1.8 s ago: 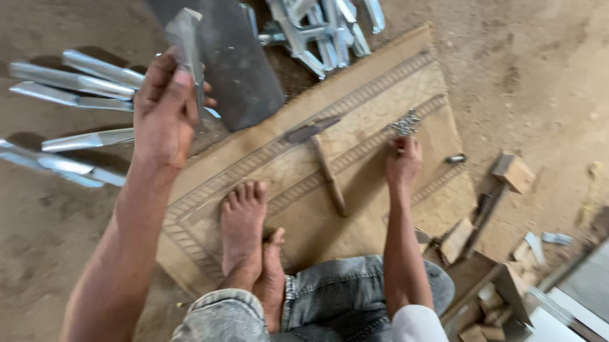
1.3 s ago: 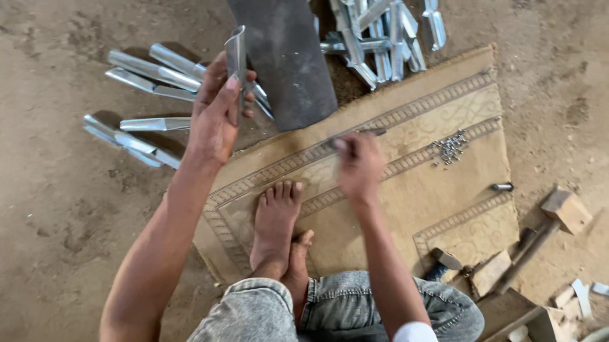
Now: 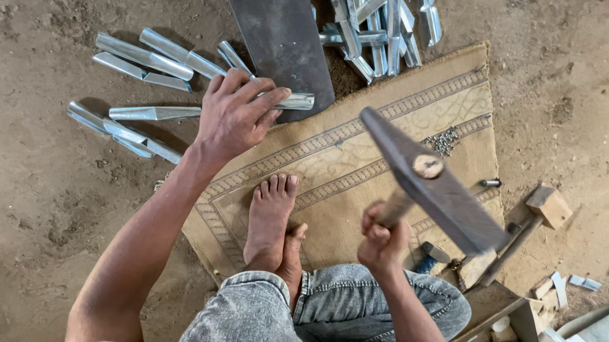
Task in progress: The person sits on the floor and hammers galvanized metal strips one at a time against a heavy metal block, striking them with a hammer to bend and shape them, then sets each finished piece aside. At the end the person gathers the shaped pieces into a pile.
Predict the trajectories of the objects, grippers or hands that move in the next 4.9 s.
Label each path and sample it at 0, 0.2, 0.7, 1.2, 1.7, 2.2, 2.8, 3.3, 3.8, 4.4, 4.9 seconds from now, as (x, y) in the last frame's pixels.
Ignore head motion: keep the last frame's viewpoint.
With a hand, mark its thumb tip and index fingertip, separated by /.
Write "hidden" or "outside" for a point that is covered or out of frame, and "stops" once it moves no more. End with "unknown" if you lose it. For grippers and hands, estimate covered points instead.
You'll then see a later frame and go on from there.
wooden-handled cross-peen hammer: (417, 182) (345, 133) (476, 277) (371, 164) (346, 181) (349, 155) (353, 173) (353, 173) (353, 173) (357, 167) (336, 133)
galvanized metal strip: (271, 101) (266, 107) (263, 105) (253, 101) (248, 57) (239, 71) hidden hidden hidden hidden hidden
galvanized metal strip: (156, 113) (156, 113) (156, 113) (156, 113) (156, 113) (156, 113) (141, 119) (193, 85) (263, 101) (257, 104) (247, 107)
left hand: (277, 115)/(284, 94) (274, 120)/(281, 101) (269, 119)/(276, 99) (261, 114)/(270, 93) (259, 83)/(231, 52) (249, 61)/(233, 56) (172, 126)/(162, 92) (186, 91)/(187, 72) (268, 118)/(263, 92) (266, 121)/(266, 98) (260, 118)/(264, 100)
right hand: (376, 217)/(369, 213) (356, 197)/(358, 196) (374, 216)/(375, 211) (365, 224)/(368, 228) (344, 210)/(353, 208) (338, 180)/(341, 179) (426, 163)/(433, 166) (399, 169)/(402, 166) (324, 125)/(322, 120) (360, 205)/(369, 202) (343, 195)/(350, 198)

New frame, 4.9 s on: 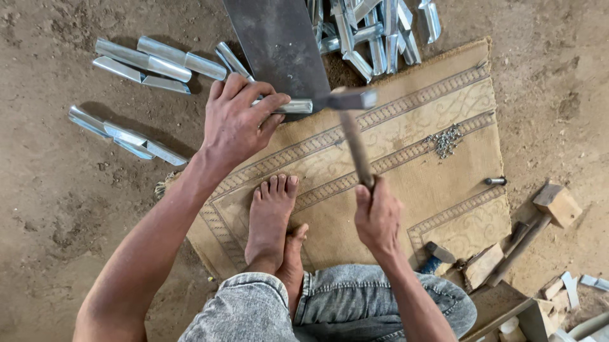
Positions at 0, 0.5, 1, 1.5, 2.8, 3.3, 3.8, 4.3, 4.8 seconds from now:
wooden-handled cross-peen hammer: (350, 128) (391, 186) (355, 168) (355, 168) (468, 214) (467, 276) (339, 163) stops
galvanized metal strip: (271, 105) (266, 97) (273, 72) (223, 62) (260, 97) (264, 93) (335, 2) (335, 2) hidden
galvanized metal strip: (146, 143) (146, 143) (146, 143) (146, 143) (146, 143) (146, 143) (146, 143) (80, 150) (147, 80)
left hand: (281, 116)/(285, 98) (274, 112)/(280, 94) (280, 104)/(278, 65) (225, 77)/(221, 45) (266, 112)/(274, 92) (268, 106)/(276, 87) (249, 51)/outside (115, 155)/(120, 145) (180, 79)/(171, 50)
right hand: (359, 187)/(364, 190) (359, 186)/(362, 179) (375, 192)/(367, 190) (315, 110)/(317, 101) (402, 224)/(397, 213) (383, 216)/(382, 211) (428, 157)/(438, 157) (425, 157)/(427, 156) (280, 119)/(280, 115)

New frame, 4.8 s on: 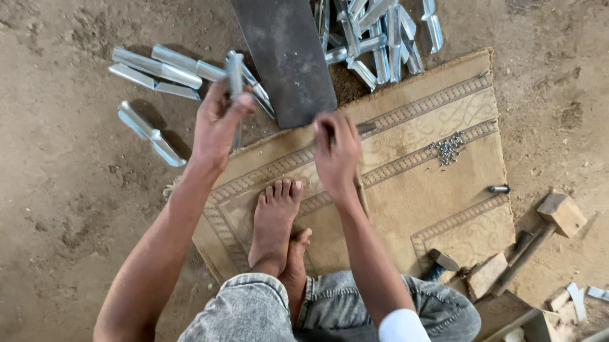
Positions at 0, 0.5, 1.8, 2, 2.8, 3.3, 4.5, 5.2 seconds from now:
wooden-handled cross-peen hammer: (361, 166) (357, 161) (342, 161) (342, 165) (342, 165) (345, 170) (370, 161) (338, 164)
galvanized metal strip: (235, 97) (274, 101) (270, 69) (271, 66) (256, 93) (276, 112) (275, 103) (369, 68)
left hand: (248, 95)/(239, 72) (287, 117)/(294, 88) (270, 98)/(294, 87) (276, 97)/(286, 70) (261, 110)/(251, 81) (281, 125)/(289, 109) (280, 115)/(286, 98) (149, 135)/(177, 126)
right hand: (318, 127)/(319, 123) (364, 196)/(373, 193) (350, 199)/(354, 200) (412, 174)/(409, 174) (313, 117)/(319, 111) (358, 206)/(362, 205) (353, 178)/(358, 178) (429, 155)/(432, 154)

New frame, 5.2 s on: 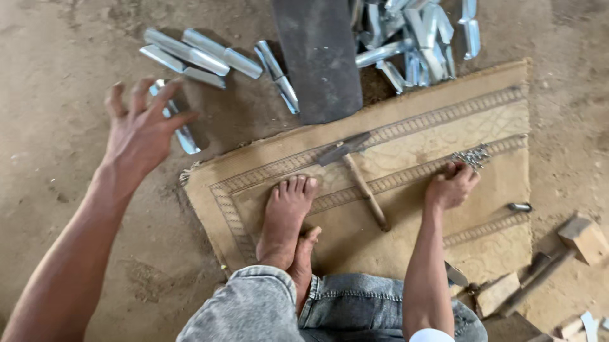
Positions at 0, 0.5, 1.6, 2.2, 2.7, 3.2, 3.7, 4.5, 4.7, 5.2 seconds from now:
wooden-handled cross-peen hammer: (355, 173) (355, 173) (365, 148) (425, 238) (366, 188) (366, 188) (366, 188) (371, 164) (390, 185) (436, 209)
galvanized metal strip: (175, 118) (228, 76) (300, 113) (299, 114) (304, 96) (255, 83) (302, 108) stops
left hand: (165, 123)/(194, 116) (226, 87)/(224, 67) (301, 123)/(308, 108) (302, 127)/(309, 110) (316, 106)/(318, 70) (243, 84)/(257, 71) (306, 124)/(304, 100) (305, 125)/(315, 110) stops
right hand: (450, 167)/(453, 167) (352, 151)/(354, 146) (367, 204)/(373, 202) (377, 207)/(373, 209) (443, 190)/(444, 186) (453, 176)/(455, 171) (348, 132)/(352, 125) (371, 205)/(375, 205) (383, 221)/(389, 214) (413, 219)/(428, 223)

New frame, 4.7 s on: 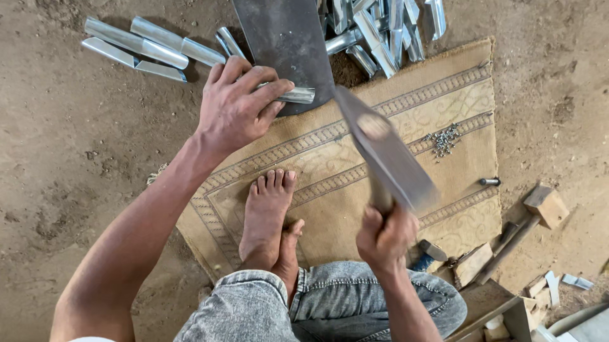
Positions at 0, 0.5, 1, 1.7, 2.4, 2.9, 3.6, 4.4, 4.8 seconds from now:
wooden-handled cross-peen hammer: (381, 161) (454, 178) (356, 163) (343, 189) (343, 189) (355, 168) (551, 224) (363, 169) (363, 169)
galvanized metal strip: (273, 92) (272, 91) (270, 91) (352, 40) stops
galvanized metal strip: (231, 46) (231, 46) (231, 46) (239, 71) (240, 81) (277, 96) (277, 94) (269, 72) (197, 57)
left hand: (279, 106)/(288, 87) (278, 105)/(287, 86) (279, 108)/(289, 88) (238, 91)/(255, 83) (242, 84)/(234, 48) (287, 108)/(301, 89) (288, 109)/(300, 90) (290, 94)/(292, 51) (180, 61)/(194, 43)
right hand: (371, 203)/(376, 195) (403, 198)/(418, 200) (348, 186)/(361, 175) (434, 160)/(446, 158) (315, 110)/(322, 103) (364, 206)/(365, 204) (442, 240)/(454, 235) (446, 155)/(446, 150) (424, 144)/(423, 144)

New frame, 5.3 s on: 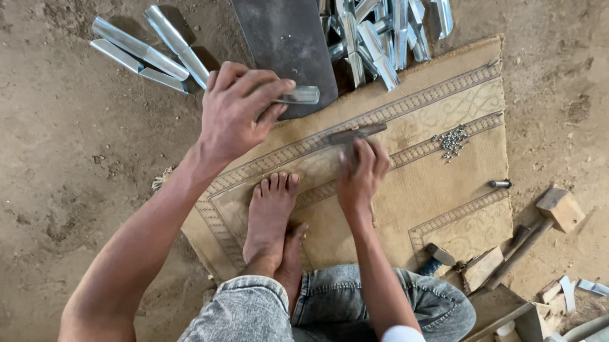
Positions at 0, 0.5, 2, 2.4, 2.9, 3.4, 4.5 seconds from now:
wooden-handled cross-peen hammer: (358, 139) (455, 200) (356, 166) (356, 166) (356, 166) (356, 166) (377, 162)
galvanized metal strip: (278, 94) (279, 96) (384, 46) stops
galvanized metal strip: (141, 48) (141, 48) (141, 48) (135, 54) (163, 65) (84, 29) outside
galvanized metal strip: (140, 68) (140, 68) (140, 68) (140, 68) (140, 68) (140, 68) (266, 99)
left hand: (280, 108)/(286, 85) (284, 109)/(295, 91) (158, 80)/(167, 67) (146, 91)/(146, 81) (159, 78)/(149, 67) (113, 48)/(28, 0) (275, 114)/(291, 93)
right hand: (344, 156)/(360, 141) (397, 237)/(388, 223) (442, 140)/(447, 143) (460, 156)/(458, 159) (434, 165)/(435, 160) (430, 166)/(433, 159) (372, 222)/(369, 215)

